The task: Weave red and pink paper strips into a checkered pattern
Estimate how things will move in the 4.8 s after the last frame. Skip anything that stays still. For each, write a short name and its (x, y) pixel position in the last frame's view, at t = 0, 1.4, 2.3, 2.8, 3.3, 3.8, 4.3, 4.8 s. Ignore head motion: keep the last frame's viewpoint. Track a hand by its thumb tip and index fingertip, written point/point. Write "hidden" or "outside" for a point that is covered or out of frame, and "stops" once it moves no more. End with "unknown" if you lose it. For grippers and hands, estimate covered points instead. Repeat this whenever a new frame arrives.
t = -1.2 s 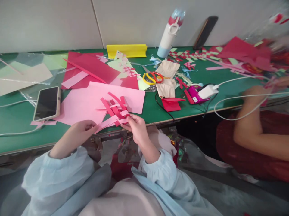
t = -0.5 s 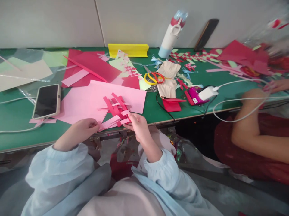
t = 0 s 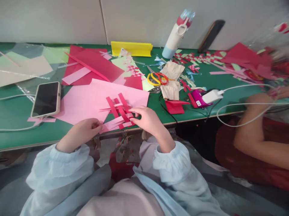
left hand: (104, 126)/(98, 131) (119, 132)/(119, 129) (113, 129)/(113, 118) (114, 127)/(113, 115) (112, 136)/(111, 131) (121, 133)/(121, 128) (123, 134)/(125, 129) (125, 128)/(127, 117)
right hand: (132, 118)/(128, 112) (135, 120)/(130, 114) (131, 118)/(128, 117) (131, 118)/(127, 116) (130, 122)/(127, 120) (132, 123)/(127, 118) (132, 119)/(129, 119) (131, 107)/(128, 104)

